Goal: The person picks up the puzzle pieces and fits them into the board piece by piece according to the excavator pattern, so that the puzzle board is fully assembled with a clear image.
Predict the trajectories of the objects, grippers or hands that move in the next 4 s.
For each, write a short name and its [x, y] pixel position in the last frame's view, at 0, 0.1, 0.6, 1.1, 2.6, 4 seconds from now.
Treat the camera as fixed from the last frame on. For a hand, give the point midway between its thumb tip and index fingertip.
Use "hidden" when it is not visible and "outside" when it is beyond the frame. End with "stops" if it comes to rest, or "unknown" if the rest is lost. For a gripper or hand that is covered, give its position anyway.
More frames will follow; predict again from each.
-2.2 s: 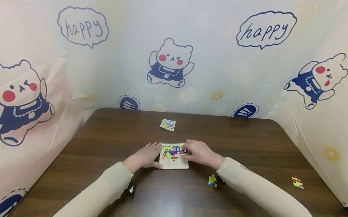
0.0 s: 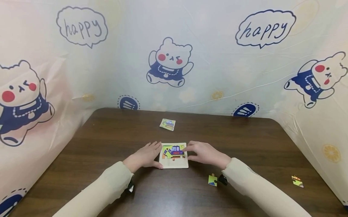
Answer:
green puzzle piece with blue corner: [213, 180] [213, 180] [213, 180] [212, 179] [168, 160] [165, 163]
right hand: [180, 156] [184, 158] [205, 176] [211, 183] [169, 162] [161, 165]

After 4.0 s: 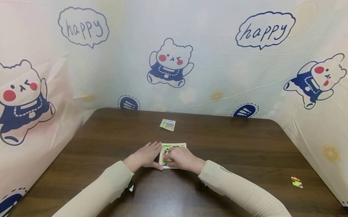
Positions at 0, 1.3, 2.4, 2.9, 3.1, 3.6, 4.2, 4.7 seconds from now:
green puzzle piece with red tab: [247, 189] [247, 189] [248, 188] [243, 180] [236, 175] [217, 163] [193, 156] [176, 159]
right hand: [161, 165] [207, 163] [246, 189] [240, 182] [233, 176] [215, 166] [190, 158] [174, 161]

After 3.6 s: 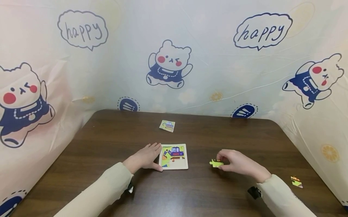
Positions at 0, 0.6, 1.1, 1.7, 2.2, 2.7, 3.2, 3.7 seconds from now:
green puzzle piece with red tab: [216, 163] [192, 157] [176, 160] [173, 162] stops
right hand: [214, 166] [189, 159] [173, 162] [169, 166] [169, 166] [170, 166] [180, 161] [210, 156]

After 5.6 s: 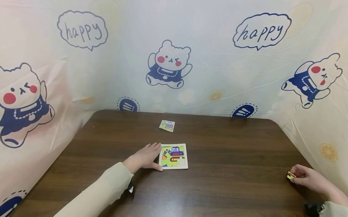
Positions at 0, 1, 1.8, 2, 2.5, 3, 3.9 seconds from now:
green puzzle piece with orange stripe: [291, 177] [237, 145] [199, 145] [191, 151] [183, 160] [182, 162] hidden
right hand: [286, 177] [232, 148] [194, 148] [186, 152] [176, 162] [177, 166] unknown

